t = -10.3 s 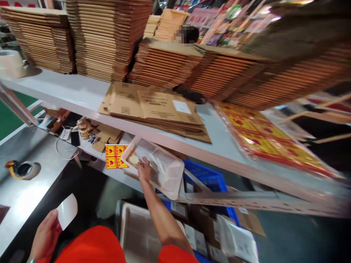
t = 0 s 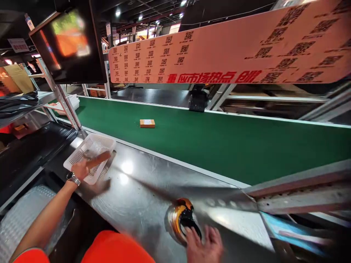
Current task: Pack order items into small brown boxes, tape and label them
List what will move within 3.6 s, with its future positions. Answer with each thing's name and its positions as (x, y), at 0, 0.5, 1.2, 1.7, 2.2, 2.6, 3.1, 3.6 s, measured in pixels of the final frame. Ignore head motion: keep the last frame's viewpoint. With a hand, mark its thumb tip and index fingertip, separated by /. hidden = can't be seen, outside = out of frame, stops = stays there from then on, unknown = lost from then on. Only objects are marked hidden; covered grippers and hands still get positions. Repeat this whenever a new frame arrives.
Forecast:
brown folding cardboard box: (99, 159) (140, 216) (144, 213) (144, 214) (146, 217) (147, 219) (147, 216) (144, 216)
left hand: (85, 167)/(86, 164) (132, 199)/(128, 187) (141, 206)/(140, 196) (137, 207)/(137, 194) (139, 222)/(140, 199) (138, 207)/(140, 204) (141, 218)/(140, 203) (139, 204)/(137, 207)

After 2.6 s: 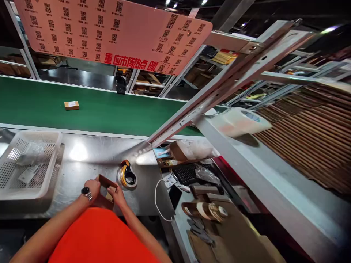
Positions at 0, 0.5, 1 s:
left hand: (97, 185)/(98, 181) (101, 192)/(98, 180) (97, 182)/(97, 185)

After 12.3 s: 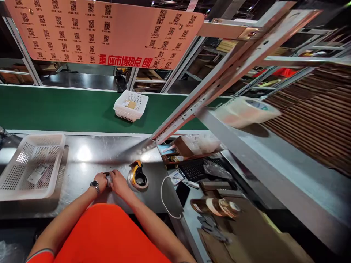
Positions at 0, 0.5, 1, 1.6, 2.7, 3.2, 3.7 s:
brown folding cardboard box: (109, 179) (111, 176) (111, 185) (109, 189) (107, 186) (106, 185) (111, 186)
item in clear bubble wrap: (109, 178) hidden hidden (107, 188) (108, 182) hidden hidden
left hand: (106, 183)/(105, 183) (111, 185)/(108, 182) (109, 190)/(108, 189) (100, 191)/(101, 183) (105, 190)/(100, 185) unknown
right hand: (112, 182)/(108, 175) (107, 181)/(109, 181) (114, 193)/(113, 194) (106, 200)/(104, 184) (112, 195)/(108, 176) (111, 193)/(107, 184) (131, 179)/(138, 171)

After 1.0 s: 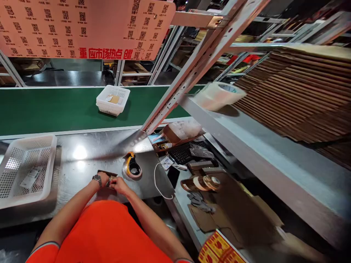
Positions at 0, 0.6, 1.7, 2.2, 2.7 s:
left hand: (107, 185)/(106, 183) (98, 187)/(98, 179) (102, 185)/(97, 181) unknown
right hand: (111, 186)/(110, 187) (104, 194)/(101, 180) (109, 188)/(104, 171) (108, 187)/(104, 179) (126, 171)/(132, 162)

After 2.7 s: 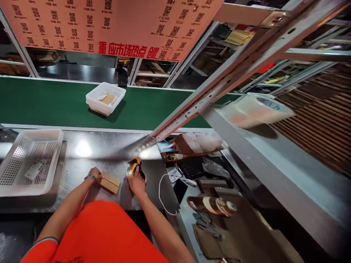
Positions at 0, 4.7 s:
brown folding cardboard box: (110, 183) (89, 182)
left hand: (103, 178)/(101, 180) (82, 191)/(89, 172)

